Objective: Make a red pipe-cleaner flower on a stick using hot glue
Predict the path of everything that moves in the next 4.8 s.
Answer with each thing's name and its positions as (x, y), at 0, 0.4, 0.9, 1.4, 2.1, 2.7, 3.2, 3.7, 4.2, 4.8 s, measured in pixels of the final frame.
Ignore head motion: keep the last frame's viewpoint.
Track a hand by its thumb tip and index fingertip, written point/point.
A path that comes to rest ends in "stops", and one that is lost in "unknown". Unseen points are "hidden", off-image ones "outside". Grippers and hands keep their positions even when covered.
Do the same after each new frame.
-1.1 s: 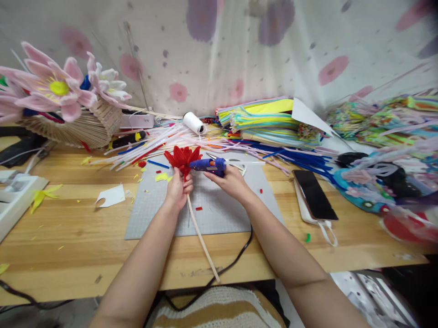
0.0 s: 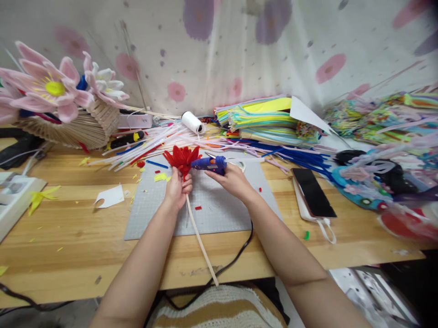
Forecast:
red pipe-cleaner flower on a stick: (182, 161) (182, 160) (182, 160) (182, 160) (181, 159) (183, 157) (176, 154) (180, 156) (180, 156) (186, 159)
blue hot glue gun: (211, 164) (209, 165) (206, 164) (209, 163) (215, 160) (277, 152) (262, 161) stops
left hand: (176, 165)/(183, 173) (176, 165)/(184, 172) (176, 163)/(185, 172) (176, 164)/(186, 172) (174, 165)/(180, 173) (175, 166)/(180, 171) (169, 163)/(176, 167) (180, 165)/(181, 169) (187, 167)/(185, 173) (190, 173)/(188, 172)
right hand: (206, 172)/(206, 165) (205, 174)/(206, 169) (201, 173)/(204, 169) (204, 172)/(207, 168) (209, 168)/(213, 173) (275, 155)/(268, 159) (255, 164)/(261, 165) (233, 173)/(240, 175) (183, 164)/(183, 166) (194, 163)/(193, 165)

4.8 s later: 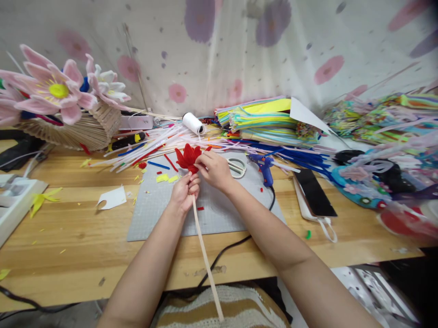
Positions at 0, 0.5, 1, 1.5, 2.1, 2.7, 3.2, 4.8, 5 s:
red pipe-cleaner flower on a stick: (189, 159) (189, 158) (190, 159) (191, 160) (191, 158) (195, 159) (201, 158) (202, 150) (202, 150)
left hand: (193, 173)/(190, 173) (192, 167)/(193, 174) (191, 167)/(193, 174) (192, 166)/(192, 175) (191, 166)/(196, 171) (199, 168)/(199, 175) (208, 171)/(207, 175) unknown
right hand: (197, 164)/(196, 166) (197, 165)/(196, 170) (197, 169)/(209, 160) (197, 167)/(210, 161) (198, 166)/(210, 163) (204, 167)/(211, 165) (208, 164)/(210, 169) (205, 160)/(219, 158) (203, 161)/(219, 157)

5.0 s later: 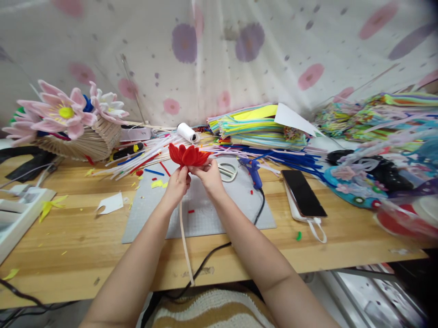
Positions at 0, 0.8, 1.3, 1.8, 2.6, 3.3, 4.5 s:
red pipe-cleaner flower on a stick: (188, 157) (184, 159) (184, 160) (178, 161) stops
right hand: (188, 166)/(205, 163) (185, 167)/(201, 153) (182, 167)/(194, 152) (186, 163)/(187, 154) (188, 164)/(186, 151) (189, 166)/(195, 151) (195, 162)/(194, 162)

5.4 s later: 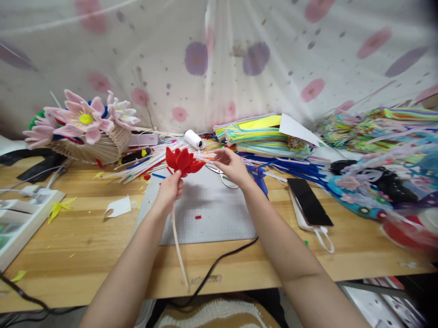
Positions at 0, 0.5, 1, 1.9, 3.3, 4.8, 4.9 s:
red pipe-cleaner flower on a stick: (183, 163) (185, 167) (190, 171) (193, 172) (198, 172) (190, 172) (190, 172)
left hand: (179, 170)/(186, 177) (184, 176)/(184, 181) (187, 181)/(181, 181) (190, 182)/(185, 183) (200, 180)/(196, 183) (192, 179)/(192, 182) (190, 179)/(191, 182)
right hand: (211, 163)/(211, 154) (200, 172)/(198, 172) (201, 173)/(202, 171) (205, 167)/(207, 163) (207, 168)/(204, 165) (192, 167)/(193, 167) (191, 168)/(192, 167)

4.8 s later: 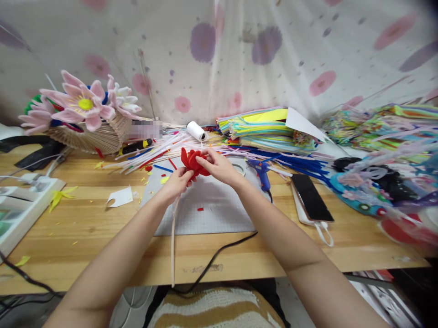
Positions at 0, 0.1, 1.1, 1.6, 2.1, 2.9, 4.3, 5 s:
red pipe-cleaner flower on a stick: (194, 164) (194, 164) (166, 177) (170, 175) (174, 174) (175, 150) (193, 158) (189, 157)
left hand: (195, 171)/(195, 174) (194, 171)/(195, 174) (167, 167)/(169, 166) unknown
right hand: (196, 159)/(197, 158) (196, 160)/(197, 159) (220, 174)/(218, 173) (222, 177)/(220, 176) (223, 177)/(221, 176) (218, 179)/(217, 179) (196, 164)/(204, 165) (190, 163)/(202, 164)

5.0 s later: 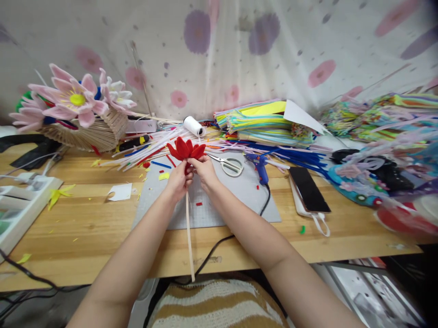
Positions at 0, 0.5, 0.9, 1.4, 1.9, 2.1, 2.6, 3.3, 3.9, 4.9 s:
red pipe-cleaner flower on a stick: (186, 152) (177, 156) (173, 150) (148, 146) (127, 143) (160, 153) (181, 161) (169, 151) stops
left hand: (190, 158)/(188, 167) (177, 160)/(177, 167) (173, 157)/(172, 164) (147, 152)/(146, 160) (129, 150)/(126, 159) (159, 161)/(152, 169) (177, 174)/(174, 166) (166, 157)/(161, 159) (168, 161)/(172, 161) (167, 159)/(173, 159)
right hand: (187, 158)/(199, 159) (195, 164)/(201, 166) (205, 172)/(208, 172) (198, 194)/(199, 194) (168, 170)/(170, 163) (193, 158)/(192, 146) (211, 170)/(205, 154) (241, 143)/(239, 143) (256, 152)/(249, 151) unknown

